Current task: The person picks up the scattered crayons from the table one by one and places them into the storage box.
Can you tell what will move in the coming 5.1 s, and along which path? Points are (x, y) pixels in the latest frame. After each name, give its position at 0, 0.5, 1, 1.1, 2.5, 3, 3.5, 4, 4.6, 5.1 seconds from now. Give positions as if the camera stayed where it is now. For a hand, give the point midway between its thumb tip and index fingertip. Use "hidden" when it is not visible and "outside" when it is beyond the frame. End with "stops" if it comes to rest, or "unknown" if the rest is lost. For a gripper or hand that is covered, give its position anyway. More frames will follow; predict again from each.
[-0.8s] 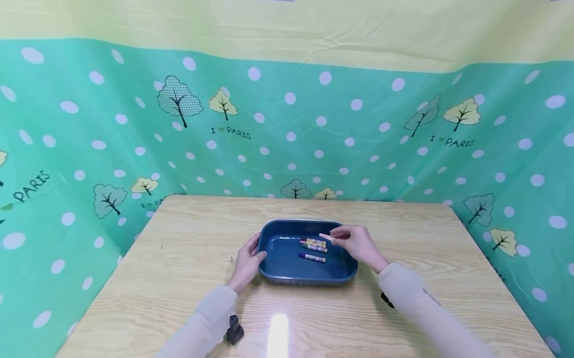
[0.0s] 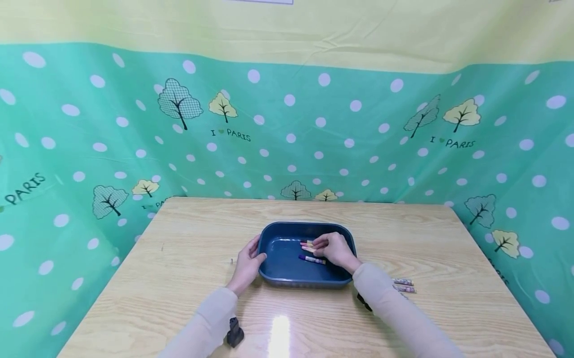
blue crayon: (403, 281) (403, 281) hidden hidden (395, 280) (395, 276) (390, 257) (356, 238) (314, 254) (309, 259)
right hand: (311, 251) (311, 245) (315, 239) (321, 239) (394, 275) (393, 279) (388, 259) (354, 240) (311, 255) (304, 261)

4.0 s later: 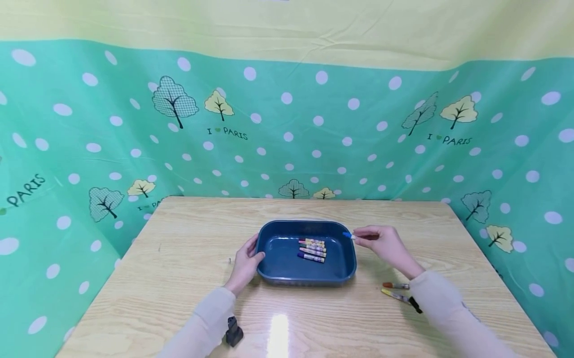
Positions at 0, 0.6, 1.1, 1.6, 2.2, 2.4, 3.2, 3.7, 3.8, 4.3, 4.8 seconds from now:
blue crayon: (354, 237) (312, 253) (307, 258) stops
orange crayon: (396, 285) (396, 285) (396, 285) (396, 285) (396, 285) (396, 285) (396, 285) (396, 285) (396, 285) (396, 283) (390, 263)
right hand: (353, 238) (310, 254) (303, 259) (302, 253) (300, 250) (306, 249) (375, 257) (396, 276) (396, 278) (392, 284) (388, 265)

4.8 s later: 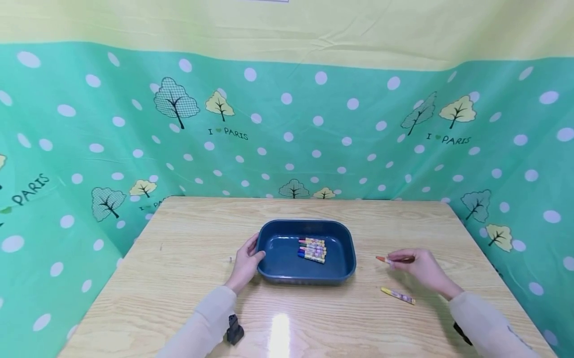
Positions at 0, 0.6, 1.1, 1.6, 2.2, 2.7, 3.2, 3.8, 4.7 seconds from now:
orange crayon: (389, 261) (349, 242) (317, 243) (307, 258) (310, 262) stops
right hand: (388, 263) (347, 244) (316, 246) (303, 260) (305, 257) (304, 249) (324, 246) (366, 252) (392, 290)

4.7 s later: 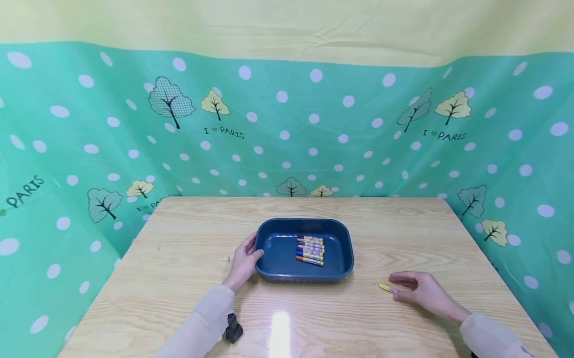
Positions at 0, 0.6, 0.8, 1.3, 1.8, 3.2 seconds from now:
yellow crayon: (393, 290) (390, 290) (389, 284) (366, 253) (321, 249) (308, 254)
right hand: (389, 287) (388, 290) (387, 284) (366, 255) (322, 251) (303, 252)

